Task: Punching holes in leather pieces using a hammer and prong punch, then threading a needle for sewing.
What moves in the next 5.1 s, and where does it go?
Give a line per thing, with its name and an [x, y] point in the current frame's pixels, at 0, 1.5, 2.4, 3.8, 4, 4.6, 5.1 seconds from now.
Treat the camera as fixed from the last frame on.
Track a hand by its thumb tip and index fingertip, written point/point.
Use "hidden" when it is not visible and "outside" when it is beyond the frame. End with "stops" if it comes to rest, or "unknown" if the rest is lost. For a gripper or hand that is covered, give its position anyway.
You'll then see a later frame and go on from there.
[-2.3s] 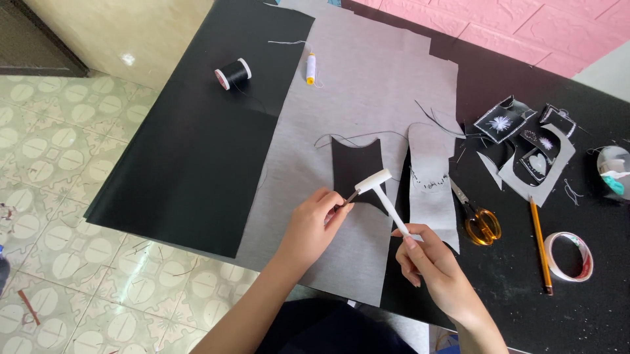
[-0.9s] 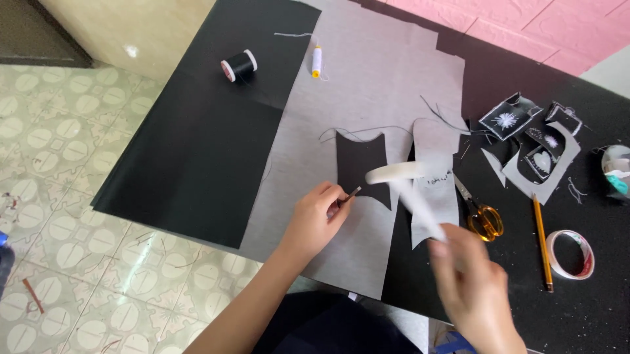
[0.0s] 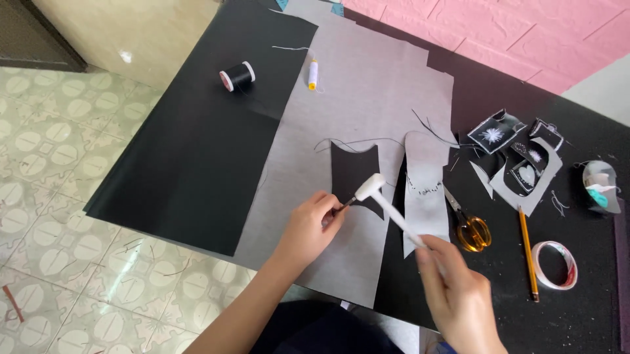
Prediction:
white mallet hammer: [389, 209] [418, 202] [378, 187] [427, 256] [427, 254] [421, 257] [417, 258]
metal prong punch: [342, 207] [339, 199] [299, 171] hidden hidden hidden hidden
short black leather piece with concave ends: [355, 173] [355, 173] [355, 173] [401, 168] [438, 163] [442, 162] [441, 171]
left hand: [345, 211]/[335, 218] [344, 208]/[331, 218] [315, 180]/[308, 179] [398, 181]/[377, 179] [438, 189]/[426, 151] [439, 199]/[422, 149] [436, 211]/[424, 169]
right hand: [422, 261]/[422, 242] [424, 238]/[399, 232] [399, 222]/[387, 219] [443, 291]/[442, 278] [442, 291]/[442, 280] [436, 292]/[435, 280] [433, 292]/[431, 279]

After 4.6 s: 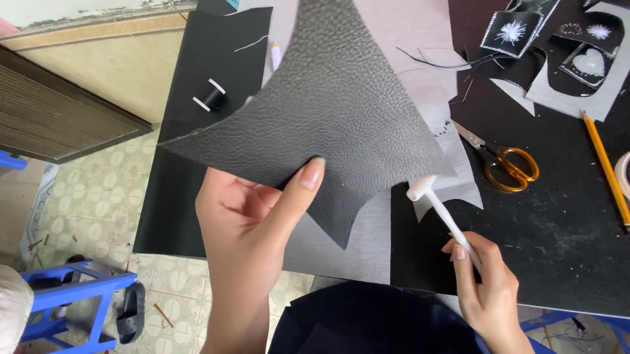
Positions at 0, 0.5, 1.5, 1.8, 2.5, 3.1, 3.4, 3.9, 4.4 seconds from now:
white mallet hammer: [445, 214] [441, 217] [378, 174] stops
short black leather piece with concave ends: [325, 123] [328, 134] [305, 187] [318, 184] [302, 193] [264, 180] [234, 218] [245, 204] [233, 200]
long stitched leather piece with gray backing: [451, 148] [451, 148] [451, 148] [451, 148] [424, 146] [432, 105] [394, 150] [351, 211] [341, 233]
left hand: [317, 171]/[284, 121] [317, 186]/[296, 142] [293, 198]/[291, 191] [306, 195]/[303, 185] [288, 204]/[291, 190] [260, 203]/[258, 183] [237, 199]/[243, 185] [201, 189]/[251, 130] [199, 177]/[249, 175]
right hand: [459, 253]/[457, 239] [455, 254]/[453, 239] [398, 231]/[396, 200] [465, 231]/[467, 211] [419, 136]/[444, 102] [457, 63]/[455, 42] [436, 142]/[454, 109] [377, 222]/[386, 195] [366, 244]/[366, 225]

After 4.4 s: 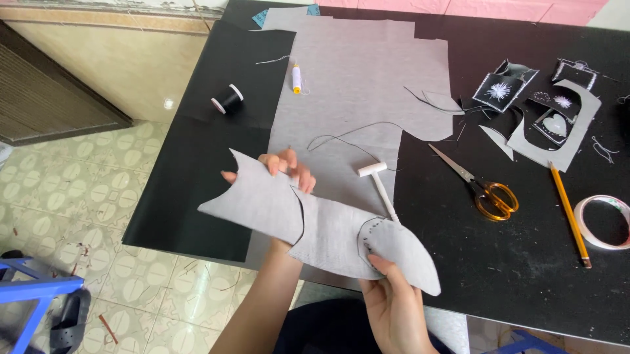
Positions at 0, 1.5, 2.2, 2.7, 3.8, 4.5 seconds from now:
short black leather piece with concave ends: [256, 200] [348, 181] [356, 172] [299, 159] [293, 161] [307, 157]
long stitched leather piece with gray backing: [359, 241] [363, 253] [360, 254] [380, 218] [381, 213] [388, 227]
left hand: [222, 173]/[275, 177] [326, 187]/[326, 176] [326, 185]/[325, 182] [285, 176]/[271, 197] [286, 193]/[278, 189] [293, 190]/[280, 174]
right hand: [378, 254]/[375, 238] [375, 230]/[401, 255] [369, 243]/[386, 265] [388, 223]/[384, 207] [393, 222]/[386, 201] [400, 215]/[393, 200]

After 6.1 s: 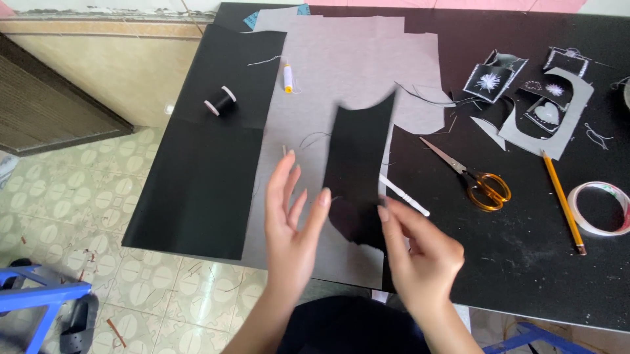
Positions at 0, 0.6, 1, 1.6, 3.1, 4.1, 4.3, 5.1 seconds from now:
short black leather piece with concave ends: [356, 152] [285, 162] [287, 151] [301, 223] [305, 186] [318, 185] [321, 183] [297, 144]
long stitched leather piece with gray backing: [356, 221] [340, 210] [362, 246] [382, 253] [380, 263] [368, 268] [367, 264] [362, 254]
left hand: [325, 198]/[292, 159] [297, 186]/[302, 183] [294, 173]/[300, 166] [297, 223]/[316, 205] [289, 168]/[308, 143] [298, 170]/[311, 143] [298, 170]/[312, 145] [273, 139]/[276, 114]
right hand: [387, 214]/[388, 202] [346, 208]/[356, 172] [348, 199]/[348, 187] [358, 219]/[350, 209] [356, 223]/[355, 206] [360, 207]/[349, 202] [360, 209]/[347, 202] [366, 201]/[359, 189]

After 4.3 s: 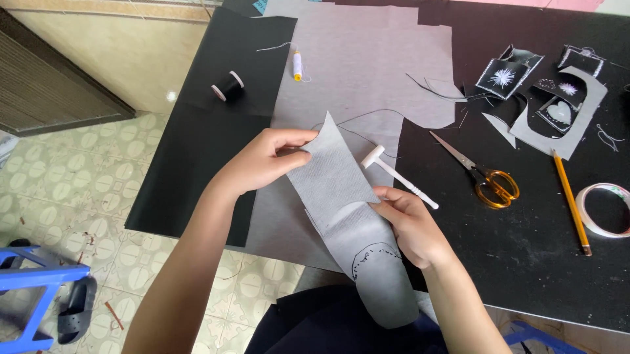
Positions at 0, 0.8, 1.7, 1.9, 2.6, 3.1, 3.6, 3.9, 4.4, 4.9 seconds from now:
short black leather piece with concave ends: [329, 173] [306, 132] [313, 148] [313, 148] [313, 138] [319, 179] [306, 179] [305, 179] [299, 174] [334, 171]
long stitched leather piece with gray backing: [372, 256] [367, 246] [367, 204] [369, 196] [377, 174] [382, 151] [362, 154] [341, 154] [380, 134] [404, 120]
left hand: [307, 159]/[322, 134] [282, 125]/[286, 100] [307, 151]/[279, 106] [309, 144]/[278, 118] [293, 134]/[273, 113] [310, 203]/[328, 207] [291, 218]/[305, 203] [293, 218]/[306, 205] [274, 181]/[264, 164] [306, 208]/[310, 209]
right hand: [368, 200]/[354, 193] [374, 193]/[367, 181] [366, 152]/[364, 142] [378, 143]/[376, 135] [414, 132]/[413, 125] [429, 133]/[432, 128] [363, 171]/[372, 146] [353, 184]/[354, 157] [389, 154]/[399, 147] [401, 136]/[405, 134]

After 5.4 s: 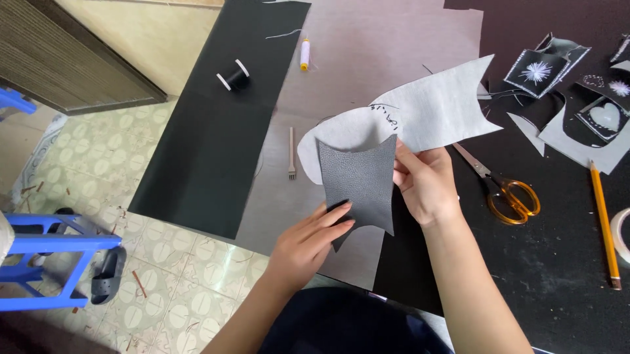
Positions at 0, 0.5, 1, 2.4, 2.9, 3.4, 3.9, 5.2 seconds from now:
short black leather piece with concave ends: [357, 187] [357, 192] [344, 199] [356, 221] [289, 206] [230, 147] [295, 132] [264, 119]
long stitched leather piece with gray backing: [404, 116] [408, 115] [419, 113] [453, 118] [437, 115] [391, 137] [410, 140] [325, 195]
left hand: [331, 229]/[350, 225] [314, 230]/[342, 230] [320, 237]/[327, 242] [329, 273]/[326, 277] [230, 222]/[229, 216] [220, 206]/[241, 189] [289, 180]/[310, 173] [280, 140]/[288, 130]
right hand: [396, 143]/[400, 145] [399, 143]/[402, 144] [401, 143]/[396, 160] [434, 142]/[441, 166] [417, 140]/[436, 169] [387, 156]/[385, 146] [400, 165]/[371, 159] [339, 188]/[334, 158]

